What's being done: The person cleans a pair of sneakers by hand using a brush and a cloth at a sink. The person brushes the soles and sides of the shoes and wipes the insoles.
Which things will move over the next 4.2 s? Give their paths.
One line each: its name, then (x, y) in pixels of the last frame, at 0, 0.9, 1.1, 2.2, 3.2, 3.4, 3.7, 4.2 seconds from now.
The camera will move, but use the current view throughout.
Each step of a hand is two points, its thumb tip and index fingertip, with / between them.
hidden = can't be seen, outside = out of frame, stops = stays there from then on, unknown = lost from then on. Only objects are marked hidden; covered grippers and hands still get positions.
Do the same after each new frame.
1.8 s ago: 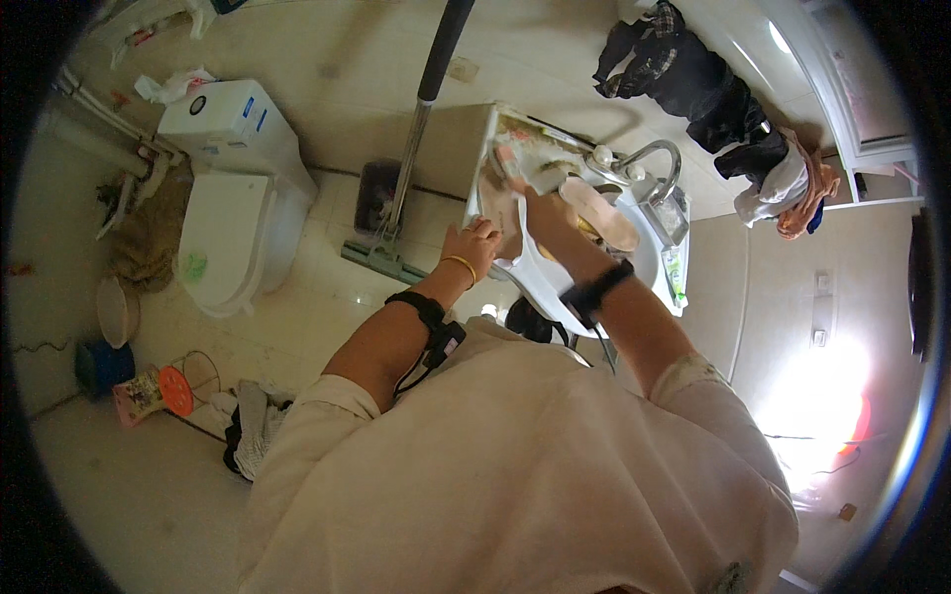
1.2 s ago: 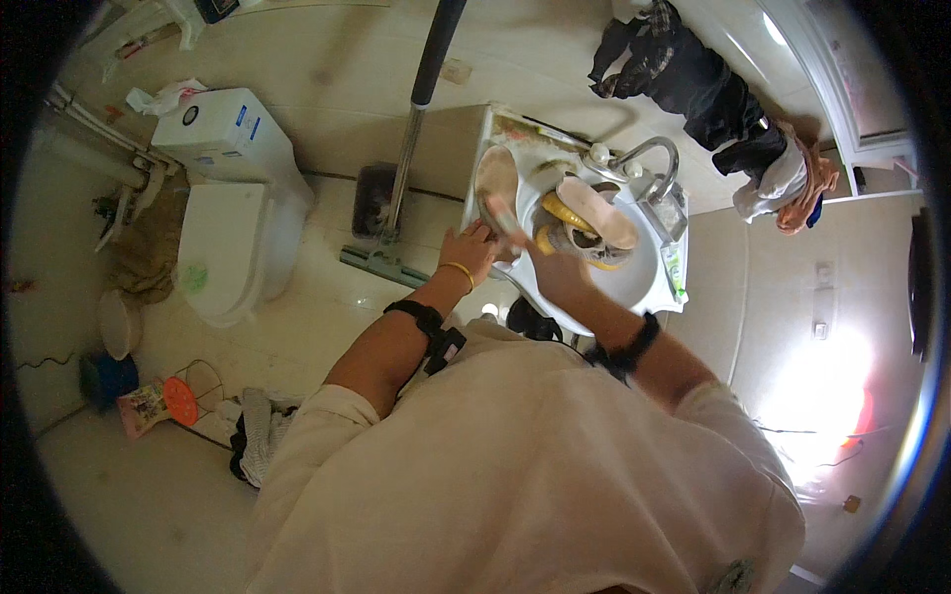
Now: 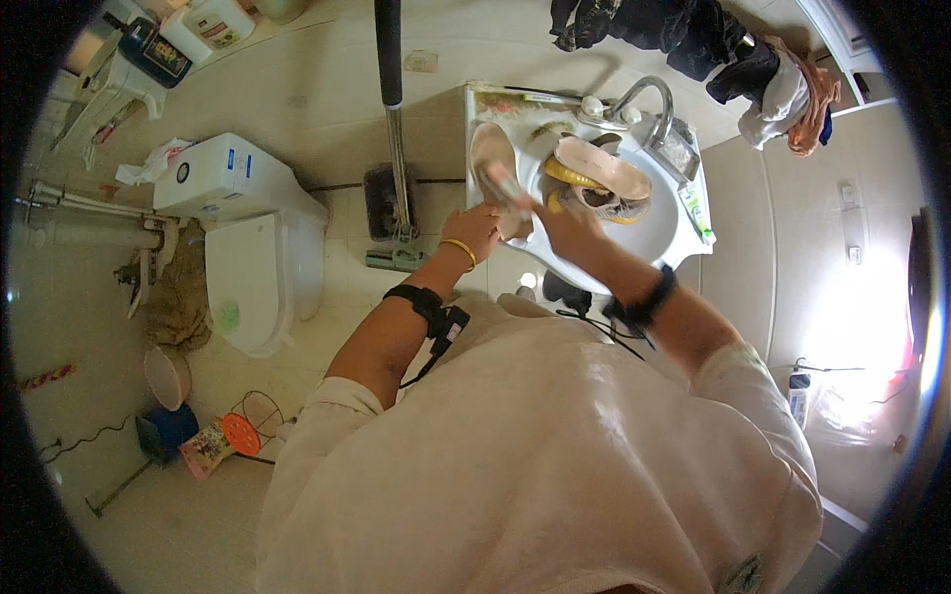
beige insole with white underside: (496, 175) (471, 187) (478, 185) (501, 193) (501, 190) stops
pink scrub brush: (513, 190) (564, 217) (556, 198) (520, 167) (517, 158) (519, 181) (516, 202) (516, 193)
left hand: (494, 231)/(494, 223) (453, 181)/(449, 174) (461, 197)/(451, 195) (505, 247)/(498, 233) stops
right hand: (550, 229)/(541, 206) (607, 268)/(606, 253) (602, 252)/(595, 230) (554, 218)/(543, 192) (544, 202)/(534, 178) (551, 227)/(540, 200) (549, 233)/(536, 211) (545, 229)/(533, 205)

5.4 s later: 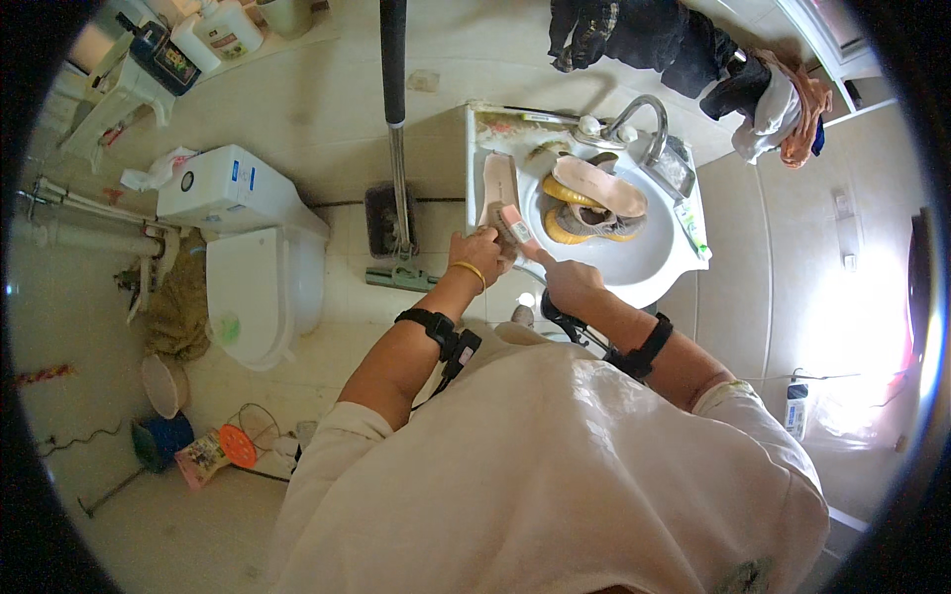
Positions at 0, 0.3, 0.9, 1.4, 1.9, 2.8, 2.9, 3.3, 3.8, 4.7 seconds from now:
pink scrub brush: (520, 232) (510, 183) (510, 220) (519, 184) (517, 170) (578, 197) (587, 189) (549, 217) (517, 235) (509, 227)
left hand: (499, 262)/(495, 249) (501, 262)/(497, 246) (499, 266)/(494, 246) (504, 275)/(493, 246) (499, 276)/(491, 244) (491, 211)/(494, 201) (485, 205)/(489, 191) (486, 243)/(475, 236) (500, 264)/(497, 243) (505, 266)/(497, 253)
right hand: (551, 266)/(538, 239) (538, 226)/(530, 200) (543, 259)/(533, 231) (548, 233)/(540, 213) (543, 211)/(531, 193) (604, 256)/(598, 246) (610, 253)/(606, 243) (587, 262)/(578, 235) (564, 271)/(548, 248) (547, 246)/(532, 225)

